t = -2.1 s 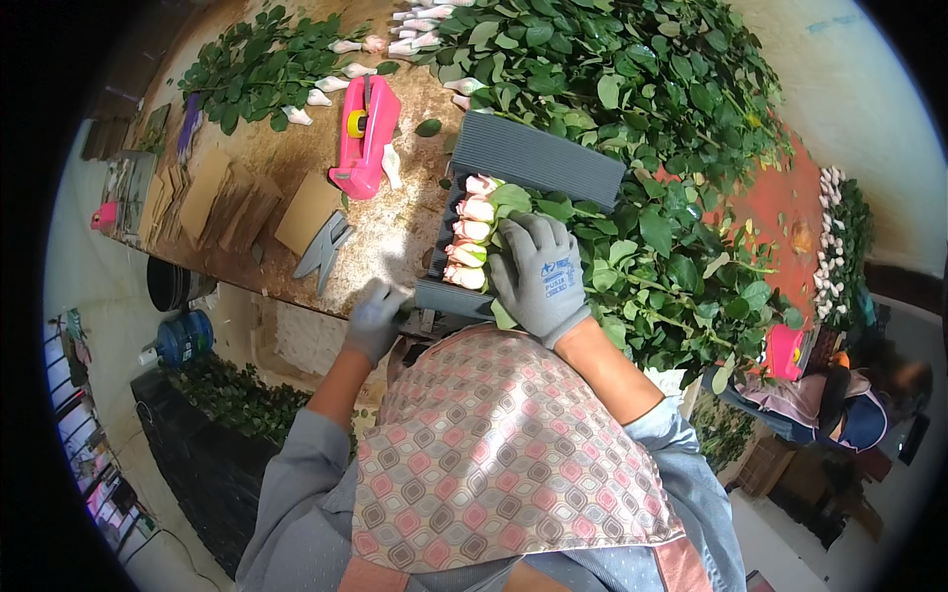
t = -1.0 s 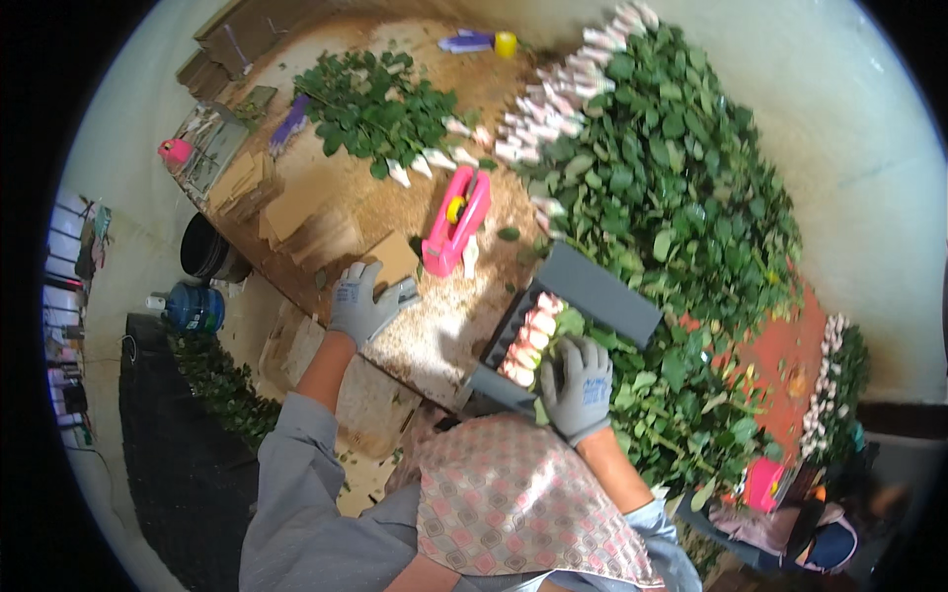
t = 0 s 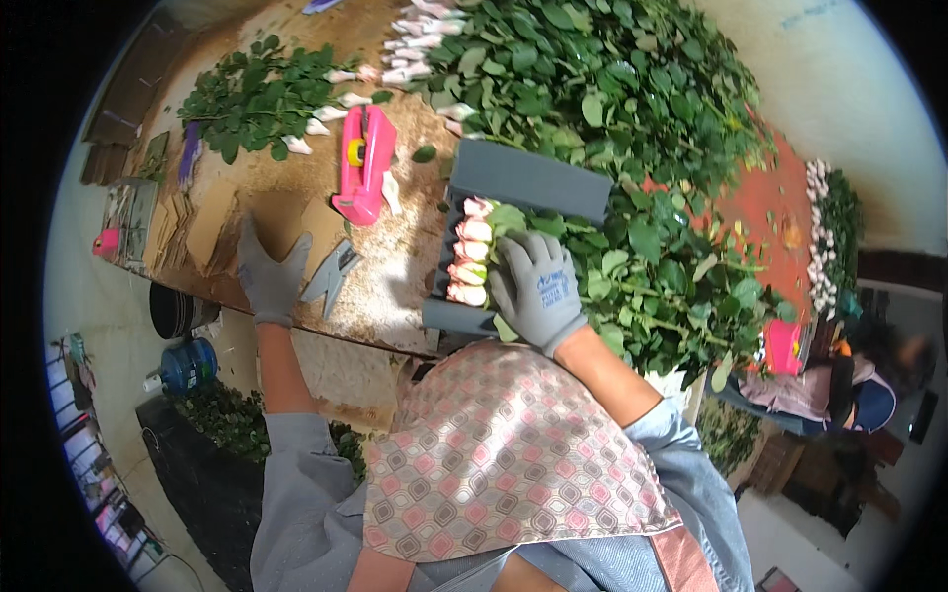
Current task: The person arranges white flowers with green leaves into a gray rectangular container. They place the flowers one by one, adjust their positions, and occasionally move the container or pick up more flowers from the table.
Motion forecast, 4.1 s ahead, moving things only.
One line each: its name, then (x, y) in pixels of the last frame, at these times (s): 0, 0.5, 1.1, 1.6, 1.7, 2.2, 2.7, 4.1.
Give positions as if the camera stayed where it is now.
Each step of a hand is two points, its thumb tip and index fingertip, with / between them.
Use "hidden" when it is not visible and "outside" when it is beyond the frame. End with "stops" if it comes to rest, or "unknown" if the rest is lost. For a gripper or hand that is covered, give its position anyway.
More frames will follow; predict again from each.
brown cardboard divider: (273, 222) (494, 256) (506, 252) (503, 242) (498, 228) (493, 214) (502, 239) (518, 216)
dark gray corrugated bouquet wrapper: (530, 184) (530, 184) (530, 184) (530, 184) (530, 184) (530, 184) (542, 187) (516, 238)
left hand: (304, 236)/(258, 212) (474, 261)/(476, 253) (463, 271)/(461, 246) (475, 294)/(487, 251) (472, 294)/(481, 251) (462, 285)/(461, 257) (469, 277)/(495, 243) (496, 307)/(506, 278)
right hand: (498, 277)/(504, 241) (518, 288)/(516, 243) (528, 252)/(530, 269) (514, 252)/(528, 230) (495, 258)/(506, 220) (472, 262)/(483, 225) (485, 332)/(479, 299) (532, 181)/(547, 177)

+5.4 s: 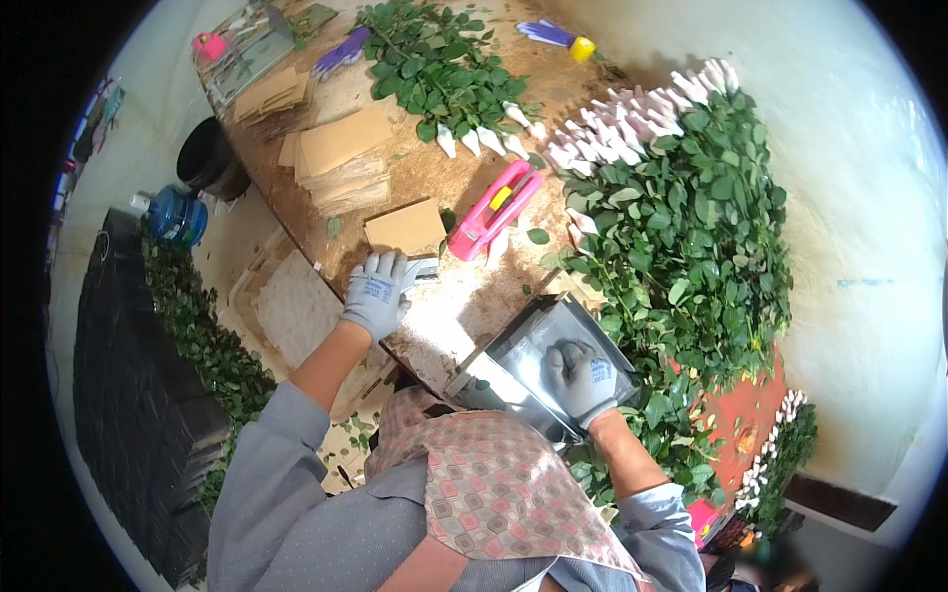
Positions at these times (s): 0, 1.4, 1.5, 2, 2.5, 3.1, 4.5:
dark gray corrugated bouquet wrapper: (551, 358) (571, 367) (572, 367) (576, 360) (559, 353) (555, 352) (574, 364)
gray plier stapler: (412, 272) (491, 313) (496, 320) (499, 311) (536, 287) (509, 307) (468, 336)
left hand: (406, 299)/(403, 256) (473, 327)/(481, 309) (479, 329)/(487, 313) (474, 297)/(487, 284) (532, 272)/(538, 267) (505, 285)/(511, 275) (448, 325)/(462, 315)
right hand: (552, 356)/(557, 355) (539, 340)/(544, 343) (540, 341)/(545, 345) (545, 368)/(568, 342) (552, 373)/(572, 347) (555, 369)/(574, 345) (542, 365)/(573, 337)

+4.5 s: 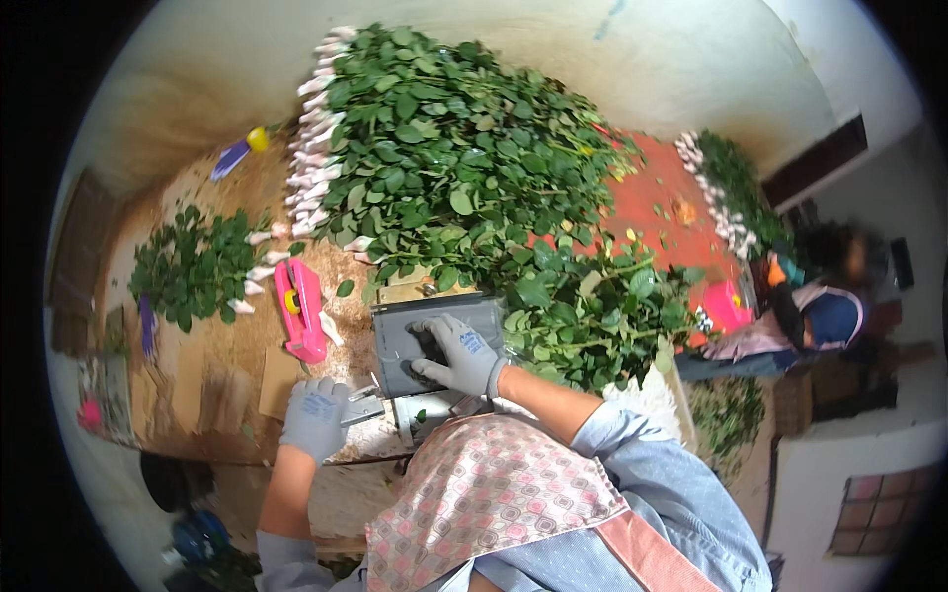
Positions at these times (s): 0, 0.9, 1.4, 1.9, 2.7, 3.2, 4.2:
dark gray corrugated bouquet wrapper: (432, 343) (441, 341) (444, 338) (449, 340) (458, 335) (431, 350) (434, 345)
bunch of leafy roses: (578, 318) (578, 318) (578, 318) (578, 318) (583, 300) (547, 311) (582, 309)
gray plier stapler: (360, 406) (538, 347) (528, 344) (537, 343) (331, 412) (345, 408) (346, 431)
left hand: (345, 413)/(345, 397) (442, 393)/(453, 348) (443, 387)/(455, 348) (445, 384)/(455, 348) (342, 425)/(315, 410) (357, 426)/(332, 404) (334, 432)/(315, 418)
right hand: (418, 368)/(419, 326) (560, 369)/(555, 347) (543, 366)/(531, 346) (552, 368)/(549, 356) (552, 353)/(536, 314) (443, 317)/(429, 300) (330, 369)/(331, 383)

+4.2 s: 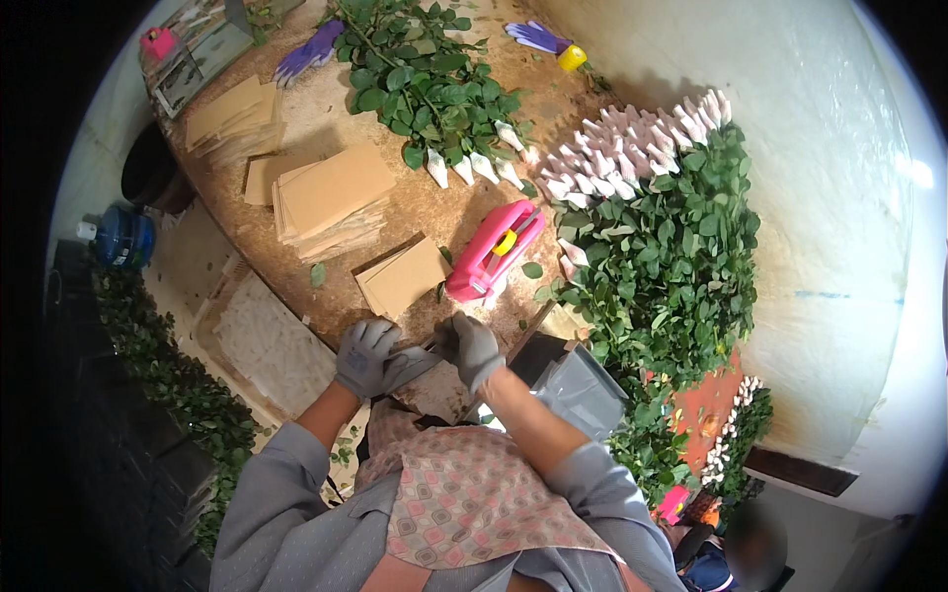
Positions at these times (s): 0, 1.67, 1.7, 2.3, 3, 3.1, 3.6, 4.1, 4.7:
bunch of leafy roses: (647, 451) (647, 451) (647, 451) (647, 451) (647, 451) (647, 451) (647, 451) (647, 451) (612, 438)
strip of clear tape: hidden hidden hidden (428, 366) (596, 391) (628, 390) (580, 415) (600, 431) (580, 409)
left hand: (404, 360)/(398, 332) (405, 347)/(401, 322) (409, 348)/(403, 322) (460, 277)/(446, 289) (589, 290)/(575, 292) (633, 307)/(620, 307) (584, 358)/(587, 341) (522, 426)/(584, 396) (517, 411)/(580, 385)
right hand: (455, 309)/(444, 320) (490, 262)/(489, 275) (484, 261)/(484, 275) (388, 426)/(391, 444) (625, 481)/(611, 483) (658, 479)/(642, 482) (584, 475)/(562, 480) (555, 461)/(529, 467) (531, 432)/(526, 424)

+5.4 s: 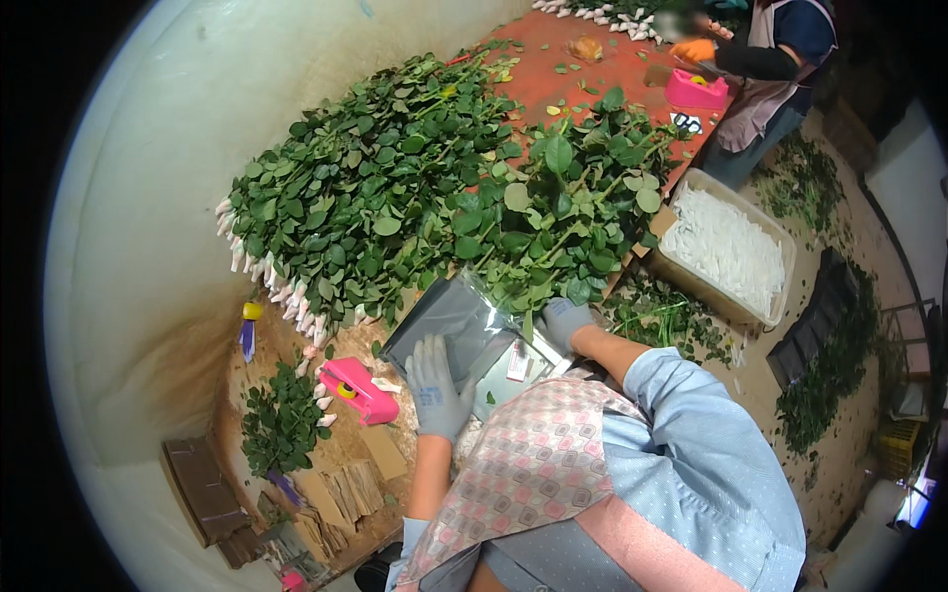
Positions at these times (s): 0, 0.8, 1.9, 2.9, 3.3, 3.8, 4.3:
dark gray corrugated bouquet wrapper: (452, 330) (456, 328) (323, 275) (750, 393) (780, 445) (782, 428) (749, 402)
bunch of leafy roses: (545, 229) (565, 211) (582, 121) (792, 449) (822, 461) (819, 446) (793, 457)
left hand: (470, 382)/(438, 337) (460, 403)/(421, 381) (532, 327)/(514, 306) (769, 412)/(769, 403) (807, 464)/(807, 453) (808, 429)/(810, 424) (671, 361)/(659, 366)
right hand: (536, 323)/(547, 316) (514, 307)/(516, 304) (515, 323)/(489, 327) (783, 449)/(773, 420) (807, 467)/(813, 445) (793, 449)/(800, 436) (783, 434)/(774, 438)

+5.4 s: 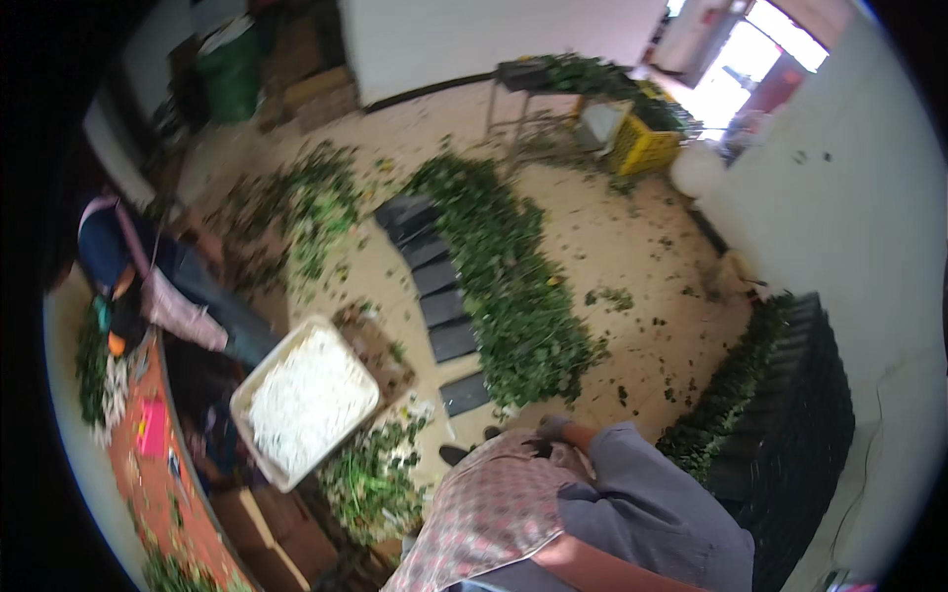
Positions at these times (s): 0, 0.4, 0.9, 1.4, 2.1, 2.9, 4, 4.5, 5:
left hand: (425, 523)/(422, 521) (395, 499)/(393, 500) (461, 519)/(456, 520) (526, 532)/(520, 534) outside/(567, 585) outside outside outside outside
right hand: (536, 432)/(539, 427) (517, 426)/(523, 422) (509, 394)/(512, 393) (542, 387)/(545, 386) (493, 488)/(490, 478) (413, 496)/(407, 484) outside stops

